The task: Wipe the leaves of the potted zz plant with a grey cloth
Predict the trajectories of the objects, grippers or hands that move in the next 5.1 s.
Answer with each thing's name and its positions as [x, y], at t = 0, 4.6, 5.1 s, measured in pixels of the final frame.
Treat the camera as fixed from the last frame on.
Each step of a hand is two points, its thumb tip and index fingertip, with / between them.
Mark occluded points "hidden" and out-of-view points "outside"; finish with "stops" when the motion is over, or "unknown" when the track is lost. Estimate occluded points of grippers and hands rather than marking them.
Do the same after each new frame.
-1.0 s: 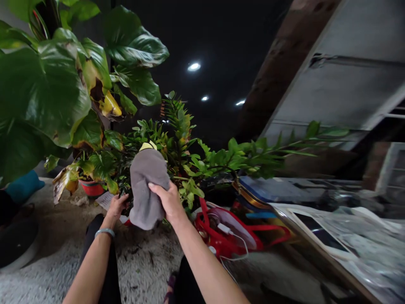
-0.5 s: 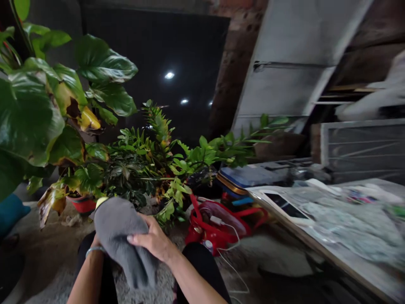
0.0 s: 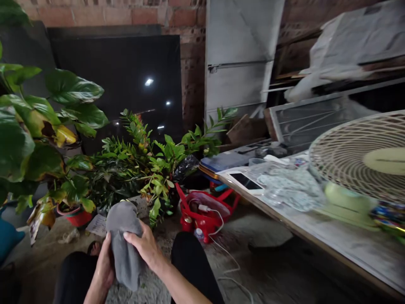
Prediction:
grey cloth with yellow tip: [125, 243] [109, 185] [105, 184]
left hand: [112, 230]/[116, 234] [116, 178]/[113, 176] [112, 178]/[110, 176]
right hand: [125, 234]/[123, 224] [153, 192]/[153, 192] [154, 192]/[153, 192]

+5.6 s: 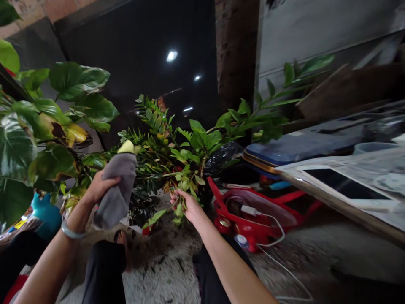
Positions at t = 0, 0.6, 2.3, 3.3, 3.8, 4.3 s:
grey cloth with yellow tip: [117, 187] [137, 187] hidden [137, 224] [149, 236] [151, 241]
left hand: [124, 182]/[122, 176] [144, 180]/[142, 174] unknown

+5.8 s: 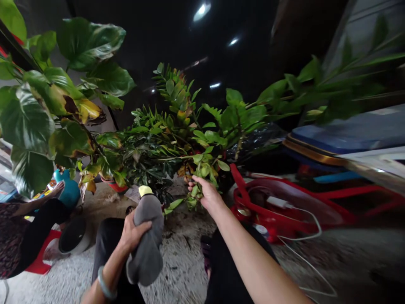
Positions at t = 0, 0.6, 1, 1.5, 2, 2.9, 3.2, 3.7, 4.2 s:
grey cloth with yellow tip: [147, 237] [157, 219] [162, 209] [160, 206] [171, 213] [162, 179] [165, 209] [187, 238] [184, 207]
leafy zz plant stem: [199, 182] [199, 177] [201, 179] [202, 179] [207, 172] [200, 177] [203, 178] [198, 173] hidden
left hand: [149, 218]/[146, 210] [158, 220]/[158, 203] [166, 205]/[167, 192] [169, 191]/[169, 186] [181, 205]/[183, 199] [166, 172]/[161, 168] [172, 198]/[170, 190] [195, 240]/[193, 228] [195, 193]/[192, 187]

